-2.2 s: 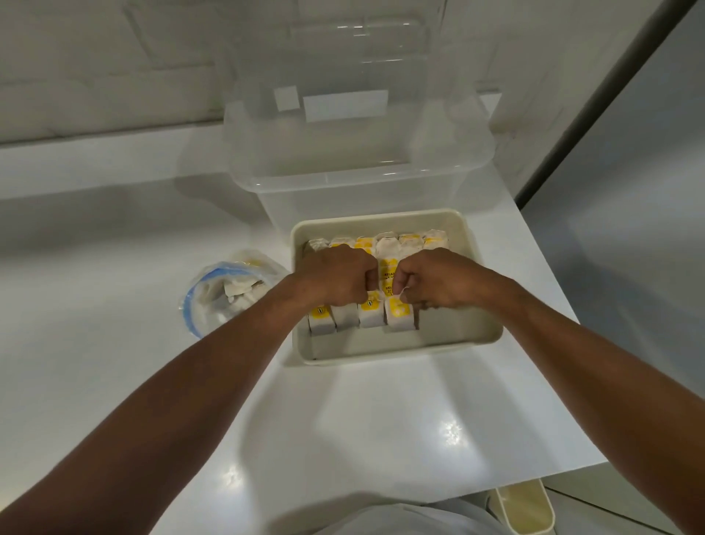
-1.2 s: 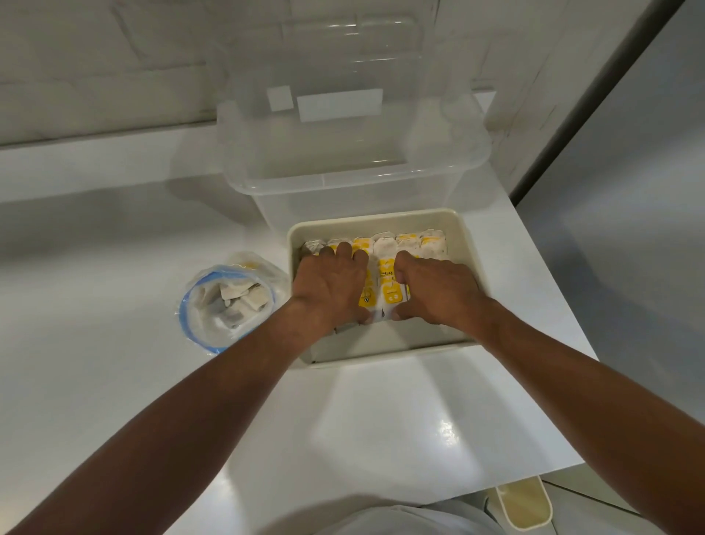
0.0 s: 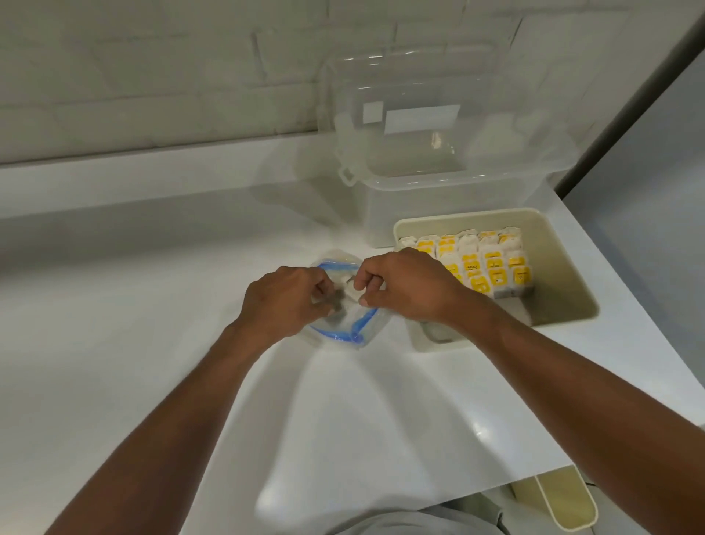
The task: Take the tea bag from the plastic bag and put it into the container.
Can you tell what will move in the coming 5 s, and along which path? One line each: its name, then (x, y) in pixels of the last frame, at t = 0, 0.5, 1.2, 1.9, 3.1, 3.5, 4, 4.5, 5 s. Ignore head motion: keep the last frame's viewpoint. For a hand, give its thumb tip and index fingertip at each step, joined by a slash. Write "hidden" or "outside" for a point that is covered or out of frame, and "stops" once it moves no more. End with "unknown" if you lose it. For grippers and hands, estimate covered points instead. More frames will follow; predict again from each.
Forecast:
clear plastic bag with blue zip: (346, 309) (343, 300) (345, 291) stops
white tea bag: hidden hidden (335, 287) (333, 273) (339, 267) (411, 265) (493, 277) (522, 295) (507, 290)
tea bag with yellow tag: hidden hidden (355, 288) (372, 271) (363, 264) (446, 264) (526, 281) (544, 297) (530, 286)
left hand: (332, 301)/(327, 294) (341, 293)/(329, 295) (313, 285)/(331, 282) (323, 274)/(325, 269) (347, 257)/(350, 258) (406, 256)/(406, 251) (488, 273)/(487, 265) (512, 292)/(513, 281) (501, 281)/(501, 274)
right hand: (362, 296)/(356, 286) (353, 294)/(354, 289) (358, 274)/(349, 272) (374, 251)/(363, 263) (362, 266)/(363, 252) (449, 265)/(446, 258) (534, 279)/(532, 272) (547, 287)/(546, 277) (548, 271)/(549, 270)

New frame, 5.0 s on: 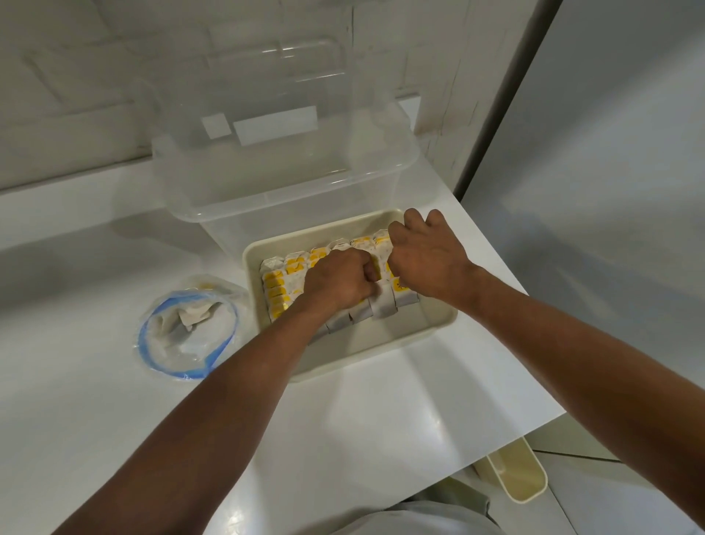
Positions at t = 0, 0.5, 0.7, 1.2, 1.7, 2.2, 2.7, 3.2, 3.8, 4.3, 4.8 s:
clear plastic bag with blue zip: (191, 331) (191, 331) (191, 331) (191, 331) (191, 331) (191, 331) (191, 331) (191, 331) (191, 331) (181, 340) (189, 354)
left hand: (376, 290)/(373, 283) (394, 316)/(359, 262) (390, 310)/(357, 253) (381, 317)/(349, 262) (337, 303)/(324, 270) (313, 326)/(301, 297) (318, 311)/(314, 277) (346, 310)/(335, 280) (215, 328)/(203, 311) (183, 359)/(187, 351) (180, 329)/(174, 291)
right hand: (420, 272)/(419, 272) (404, 301)/(400, 248) (402, 303)/(399, 245) (398, 296)/(389, 243) (379, 321)/(368, 322) (368, 317)/(358, 317) (377, 308)/(380, 278) (350, 301)/(356, 289) (216, 322)/(217, 310) (191, 345)/(183, 335) (198, 343)/(203, 330)

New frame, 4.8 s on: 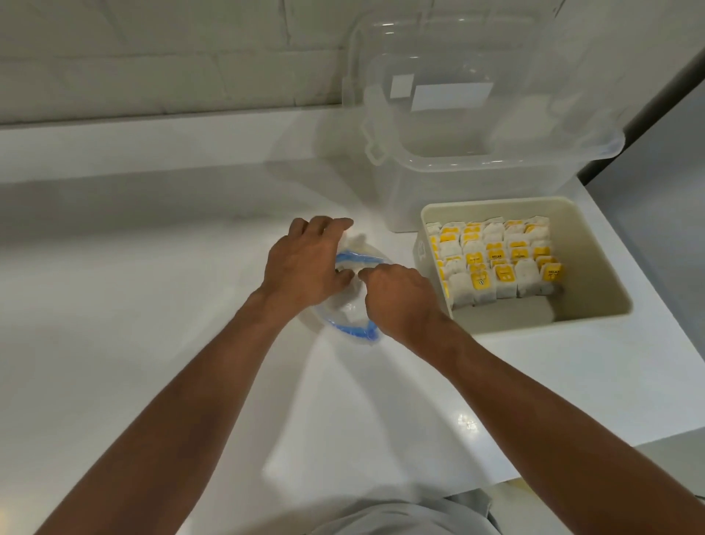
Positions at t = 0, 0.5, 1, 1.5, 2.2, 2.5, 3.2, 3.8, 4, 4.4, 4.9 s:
clear plastic bag with blue zip: (350, 296) (357, 286) (368, 296) (384, 294) stops
tea bag with yellow tag: hidden hidden hidden hidden hidden (377, 283) (380, 248) (482, 256) (490, 278) (469, 301) (468, 316)
tea bag with yellow tag: hidden hidden hidden (374, 270) (412, 268) (414, 261) (402, 247) (487, 260) (494, 275) (480, 294) (467, 303)
left hand: (350, 271)/(345, 234) (351, 261)/(349, 238) (363, 300)/(358, 290) (374, 269)/(369, 268) (373, 284)/(365, 282) (375, 272)/(371, 273) (390, 239)/(388, 239) (480, 256)/(482, 251) (483, 272)/(489, 268) (462, 282)/(467, 284) (466, 276)/(468, 285)
right hand: (366, 287)/(363, 277) (355, 301)/(355, 277) (386, 280)/(372, 269) (372, 260)/(370, 264) (412, 255)/(406, 243) (416, 255)/(413, 242) (421, 243)/(415, 237) (505, 259)/(500, 253) (507, 272)/(505, 267) (491, 292)/(493, 287) (482, 296)/(481, 294)

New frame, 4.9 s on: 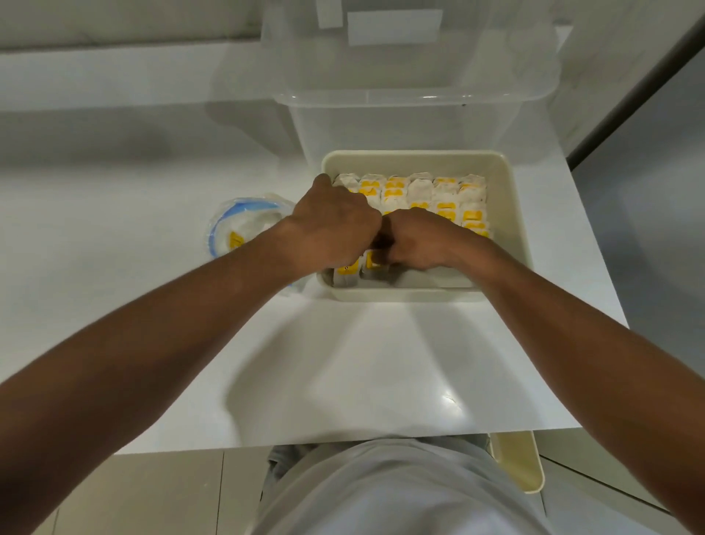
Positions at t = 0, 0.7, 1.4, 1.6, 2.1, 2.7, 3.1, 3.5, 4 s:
tea bag with yellow tag: (347, 272) (341, 276) (344, 266) (343, 269) (344, 266) (342, 268) (340, 257) stops
left hand: (354, 231)/(353, 241) (365, 269)/(338, 243) (355, 247)/(344, 221) (357, 273)/(335, 219) (342, 245)/(341, 211) (359, 257)/(353, 214) (363, 240)/(368, 211) (290, 243)/(288, 208) (240, 259)/(249, 233)
right hand: (380, 256)/(382, 254) (379, 257)/(373, 252) (363, 252)/(383, 238) (373, 265)/(401, 238) (364, 268)/(388, 234) (363, 264)/(393, 242) (370, 241)/(385, 228) (307, 237)/(323, 223) (256, 253)/(250, 234)

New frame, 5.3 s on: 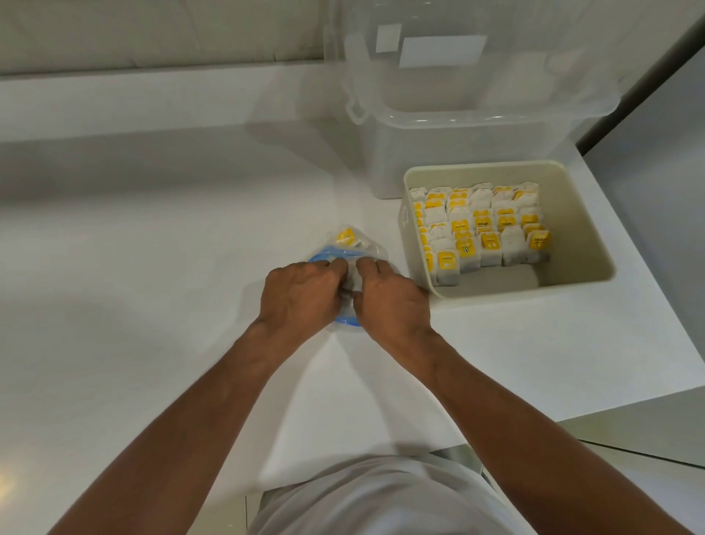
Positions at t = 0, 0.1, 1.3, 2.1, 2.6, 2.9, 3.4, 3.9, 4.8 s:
tea bag with yellow tag: hidden hidden (344, 263) (336, 259) (341, 240) (340, 243) (346, 243) (395, 219) (501, 243)
tea bag with yellow tag: hidden hidden (380, 254) (384, 240) (360, 253) (368, 252) (376, 246) (427, 229) (534, 235)
left hand: (337, 288)/(332, 283) (340, 277)/(335, 273) (348, 255)/(339, 250) (334, 240)/(334, 246) (339, 232)/(339, 232) (340, 230)/(339, 234) (345, 228)/(344, 228) (390, 205)/(381, 208) (485, 235)/(481, 229)
right hand: (361, 290)/(367, 265) (367, 283)/(370, 258) (385, 242)/(378, 236) (383, 229)/(386, 232) (359, 240)/(360, 238) (368, 243)/(371, 242) (382, 238)/(380, 233) (432, 218)/(422, 213) (527, 226)/(526, 224)

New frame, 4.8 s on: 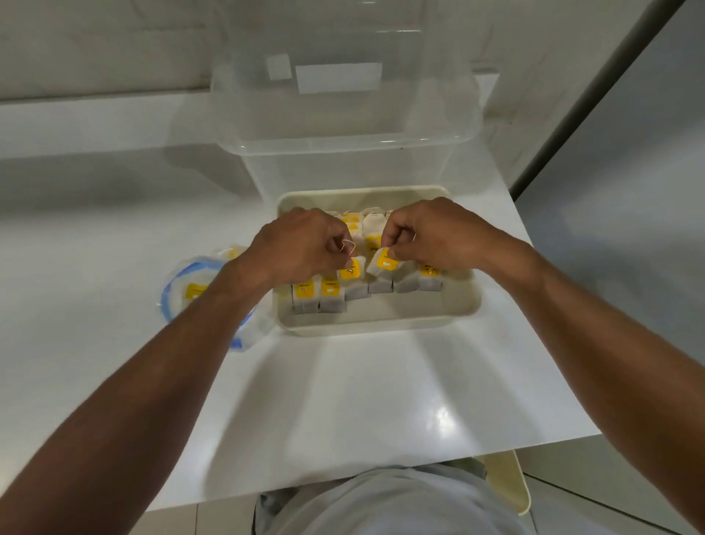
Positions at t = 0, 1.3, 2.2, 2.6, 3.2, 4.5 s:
clear plastic bag with blue zip: (198, 292) (198, 292) (198, 292) (198, 292) (198, 292) (209, 307)
tea bag with yellow tag: (350, 271) (355, 291) stops
tea bag with yellow tag: (383, 264) (381, 286) stops
left hand: (350, 262)/(348, 255) (357, 277)/(348, 266) (370, 295)/(345, 241) (344, 304)/(341, 241) (354, 286)/(348, 240) (188, 302)/(204, 289)
right hand: (390, 254)/(387, 252) (375, 271)/(372, 264) (378, 296)/(386, 258) (375, 295)/(384, 261) (366, 270)/(370, 242) (218, 298)/(225, 276)

